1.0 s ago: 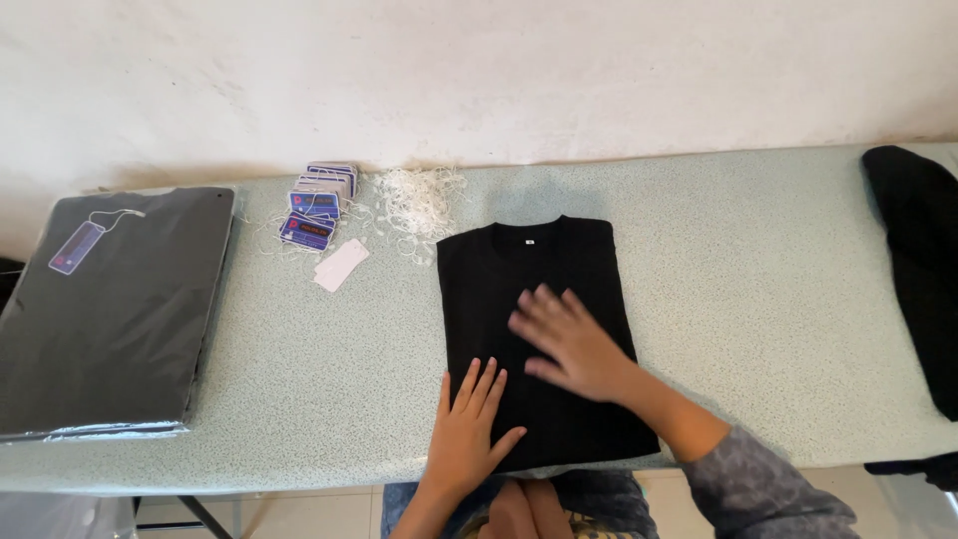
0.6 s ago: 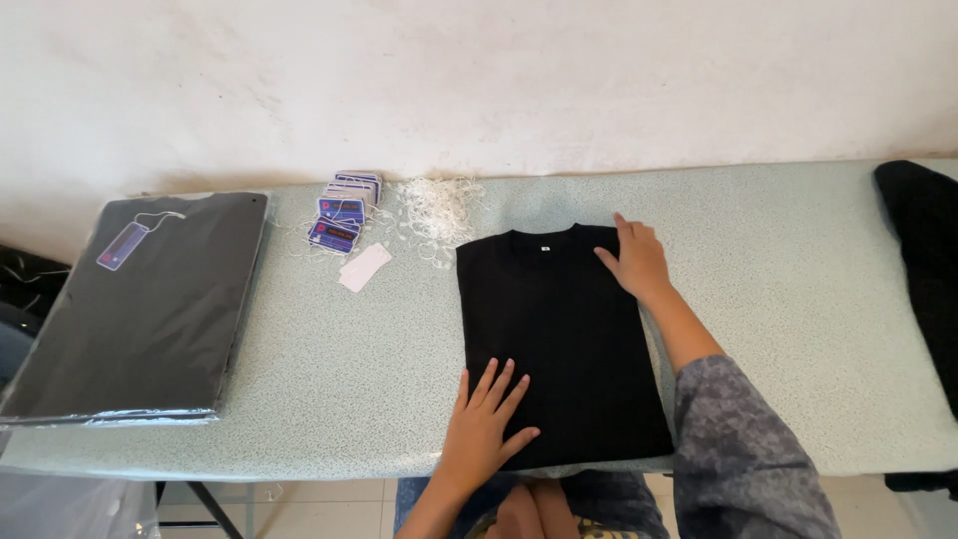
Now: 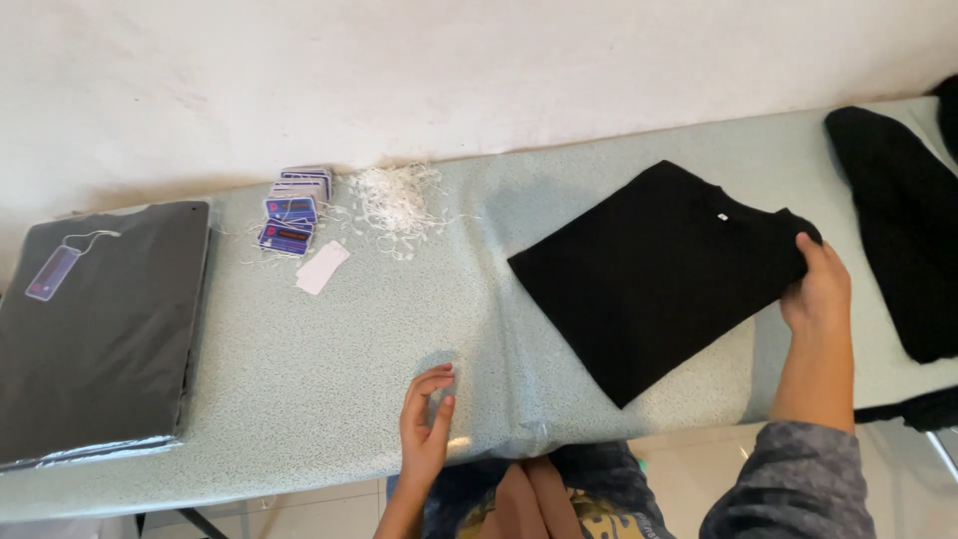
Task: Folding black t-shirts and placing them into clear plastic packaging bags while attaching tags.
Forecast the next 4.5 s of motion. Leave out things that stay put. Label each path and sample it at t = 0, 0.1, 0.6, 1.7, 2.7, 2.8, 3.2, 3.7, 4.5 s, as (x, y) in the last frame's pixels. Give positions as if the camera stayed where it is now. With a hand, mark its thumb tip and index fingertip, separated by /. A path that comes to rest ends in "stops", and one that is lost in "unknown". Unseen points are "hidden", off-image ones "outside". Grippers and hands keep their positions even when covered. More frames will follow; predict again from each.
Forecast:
black t-shirt: (662, 277) (653, 277) (566, 332) (566, 333) (536, 361) (524, 346) (558, 326) (544, 309) (539, 311)
left hand: (447, 393)/(454, 383) (449, 393)/(457, 385) (304, 427)/(347, 392) (433, 429)/(449, 413) (307, 275)/(321, 266) (302, 247)/(312, 238) (373, 328)/(358, 299) (386, 353)/(366, 325) (350, 403)/(349, 388)
right hand: (792, 235)/(787, 236) (784, 225)/(769, 217) outside/(365, 534) (649, 327)/(661, 291) (685, 235)/(691, 225) (673, 210)/(683, 194) (671, 278)/(681, 247) (656, 287)/(668, 258) (743, 328)/(738, 322)

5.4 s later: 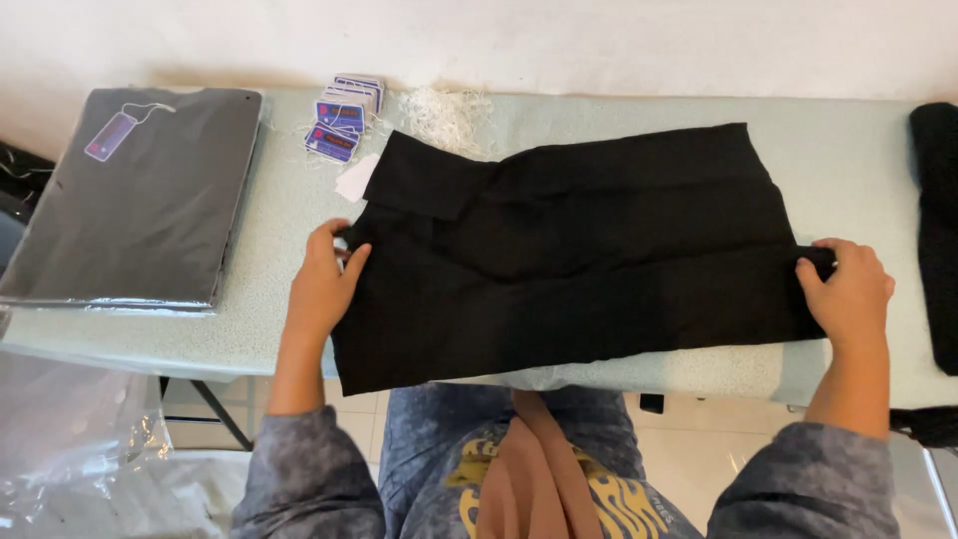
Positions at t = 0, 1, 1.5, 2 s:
black t-shirt: (573, 258) (566, 222) (546, 197) (564, 191)
left hand: (365, 260)/(344, 235) (421, 247)/(397, 209) (400, 186)/(416, 150) (358, 216)/(361, 211)
right hand: (808, 267)/(818, 251) (688, 237)/(703, 206) (713, 222)/(707, 198) (774, 259)/(768, 250)

